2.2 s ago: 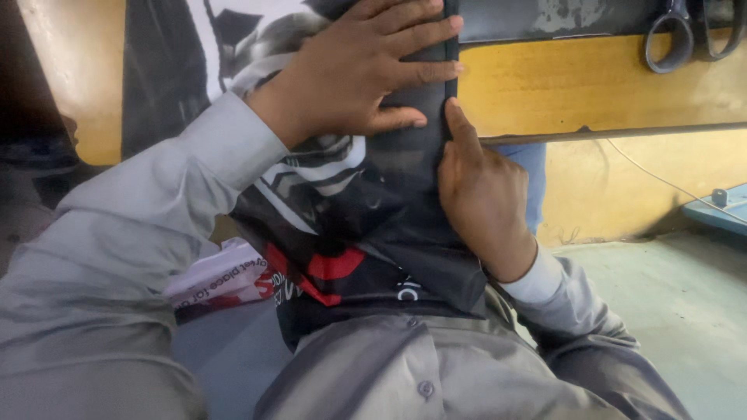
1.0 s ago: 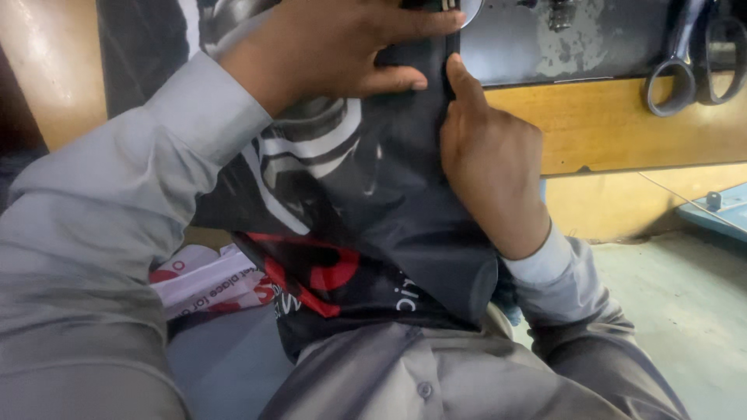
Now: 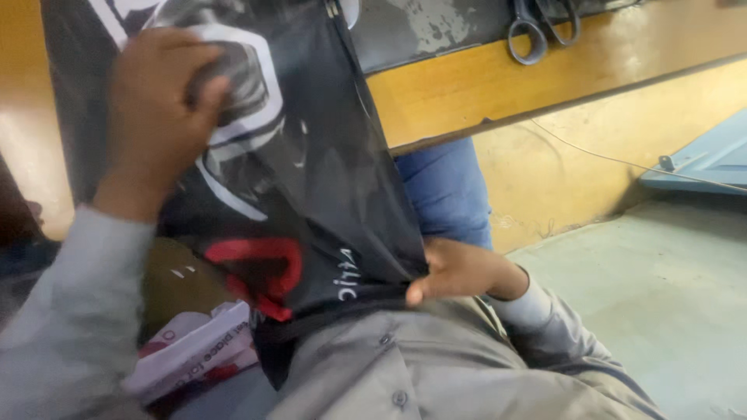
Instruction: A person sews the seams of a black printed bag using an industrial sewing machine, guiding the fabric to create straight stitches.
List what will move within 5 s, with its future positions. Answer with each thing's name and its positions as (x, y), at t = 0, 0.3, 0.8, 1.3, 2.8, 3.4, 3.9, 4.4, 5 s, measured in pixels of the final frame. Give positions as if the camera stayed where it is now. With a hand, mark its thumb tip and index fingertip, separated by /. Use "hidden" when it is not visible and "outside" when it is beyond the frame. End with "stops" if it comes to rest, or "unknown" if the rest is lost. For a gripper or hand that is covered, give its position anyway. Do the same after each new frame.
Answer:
black printed fabric bag: (263, 152) (247, 182) (238, 199) (285, 270) (253, 231) (252, 229) (287, 234) (285, 233) (281, 230)
left hand: (223, 76)/(216, 54) (124, 150)/(96, 128) (132, 156)/(101, 138) (111, 146)/(83, 122) (430, 295)/(414, 304) (419, 263)/(401, 271) (358, 151)/(357, 129) (350, 137)/(349, 113) (357, 173)/(370, 135)
right hand: (412, 297)/(373, 257) (378, 343)/(360, 308) (318, 354)/(300, 330) outside (387, 202)/(397, 179) (392, 193)/(396, 175) (394, 194)/(395, 169) (391, 192)/(383, 164) (388, 204)/(382, 170)

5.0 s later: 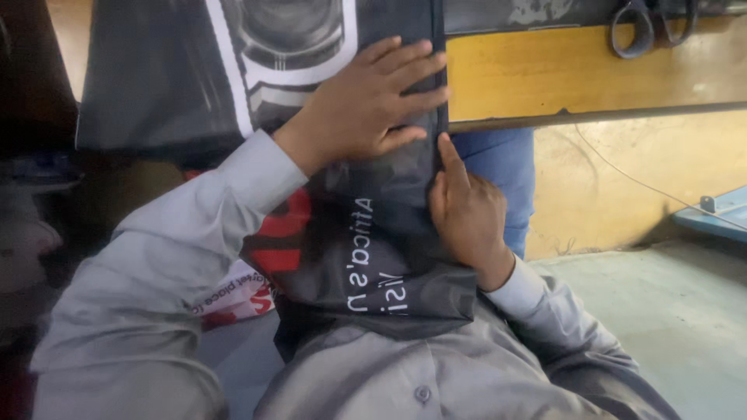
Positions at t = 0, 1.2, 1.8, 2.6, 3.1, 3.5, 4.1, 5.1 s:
black printed fabric bag: (327, 181) (318, 139) (307, 112) (300, 66) (294, 50) (275, 100) (271, 154) (282, 157)
left hand: (420, 135)/(446, 95) (412, 103)/(438, 56) (411, 73)/(434, 15) (413, 1)/outside outside (360, 3)/outside (140, 109)/(110, 77) unknown
right hand: (440, 177)/(445, 138) (437, 139)/(440, 96) (440, 105)/(438, 62) (441, 43)/(437, 4) (437, 24)/outside (428, 136)/(416, 111) (369, 255)/(386, 238) (329, 280)/(303, 289)

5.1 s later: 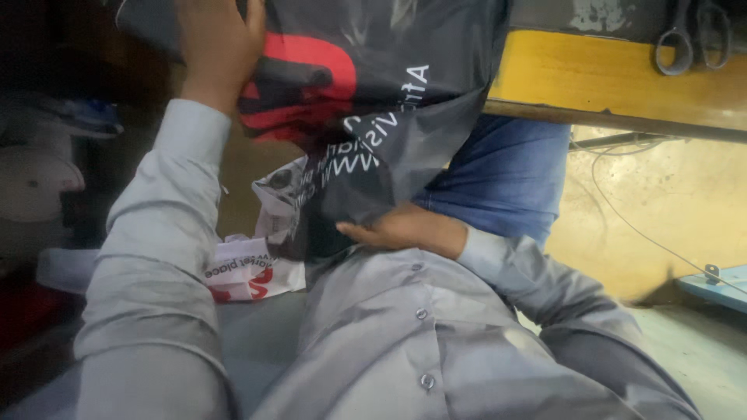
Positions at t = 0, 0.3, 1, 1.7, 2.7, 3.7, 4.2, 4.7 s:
black printed fabric bag: (350, 99) (378, 153) (369, 140) (373, 140) (390, 131) (383, 128) (380, 127) (389, 106)
right hand: (362, 230)/(341, 227) (528, 334)/(514, 293) (506, 335)/(536, 339) (503, 127)/(507, 117) (508, 125)/(511, 110) (492, 133)/(502, 97) (488, 142)/(500, 101) (490, 143)/(499, 102)

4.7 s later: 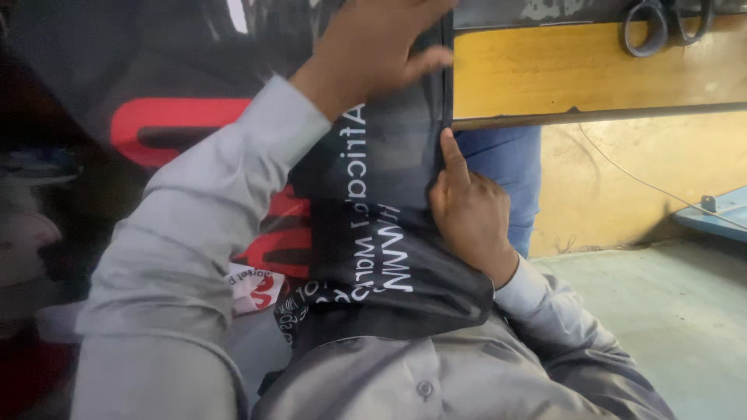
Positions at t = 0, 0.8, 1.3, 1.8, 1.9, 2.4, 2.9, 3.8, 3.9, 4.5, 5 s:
black printed fabric bag: (327, 163) (319, 177) (318, 156) (313, 125) (312, 119) (306, 84) (305, 62) (289, 154) (284, 167) (290, 205) (297, 185)
left hand: (450, 60)/(457, 4) (422, 156)/(448, 110) (420, 127)/(448, 80) (417, 96)/(446, 40) (419, 84)/(445, 30) (417, 47)/outside (419, 6)/outside (264, 64)/(246, 19) (217, 78)/(192, 29) (145, 113)/(116, 80) (150, 88)/(111, 61)
right hand: (446, 177)/(448, 135) (443, 173)/(450, 128) (446, 153)/(450, 104) (446, 118)/(449, 70) (449, 105)/(451, 58) (450, 67)/(449, 20) (452, 31)/outside (413, 278)/(428, 273) (399, 313)/(400, 295) (320, 347)/(361, 336) (347, 319)/(332, 287)

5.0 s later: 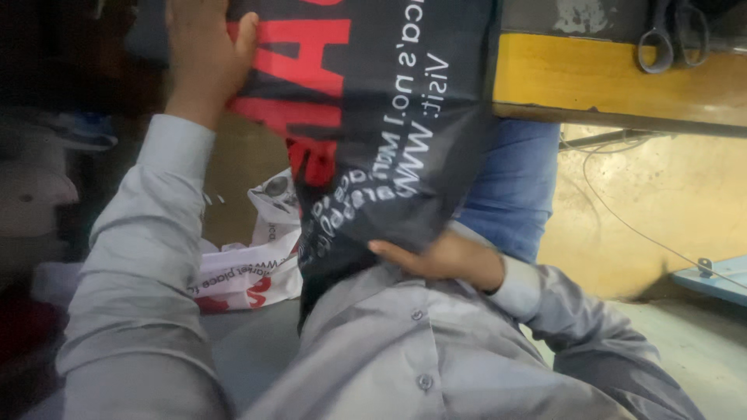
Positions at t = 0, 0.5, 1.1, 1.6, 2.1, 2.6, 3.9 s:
black printed fabric bag: (356, 123) (371, 152) (366, 141) (360, 136) (365, 129) (387, 162) (376, 128)
left hand: (253, 22)/outside (254, 20)/outside (497, 211)/(478, 216) (487, 214)/(475, 215) (488, 194)/(468, 203) outside/(505, 9) (470, 102)/(494, 79)
right hand: (378, 255)/(367, 225) (486, 325)/(487, 298) (481, 318)/(516, 322) (489, 134)/(499, 125) (498, 127)/(503, 114) (497, 131)/(507, 101) (480, 139)/(490, 104)

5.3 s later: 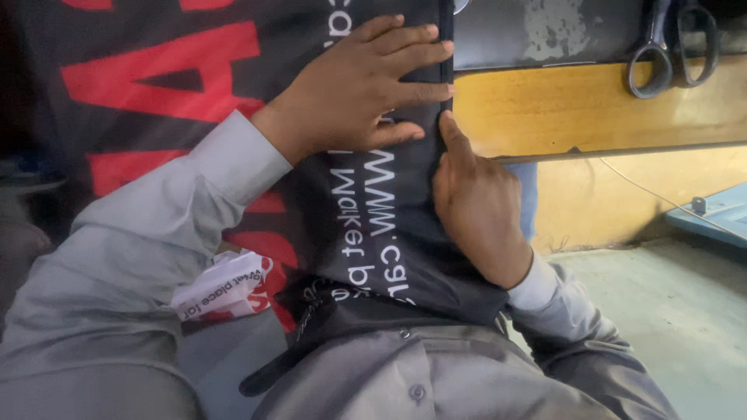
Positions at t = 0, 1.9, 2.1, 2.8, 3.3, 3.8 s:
black printed fabric bag: (309, 175) (293, 153) (292, 185) (296, 220) (334, 298) (304, 270)
right hand: (445, 159)/(448, 115) (447, 149)/(465, 97) (464, 302)/(477, 289) (376, 355)/(376, 326) outside (463, 416)/(498, 417)

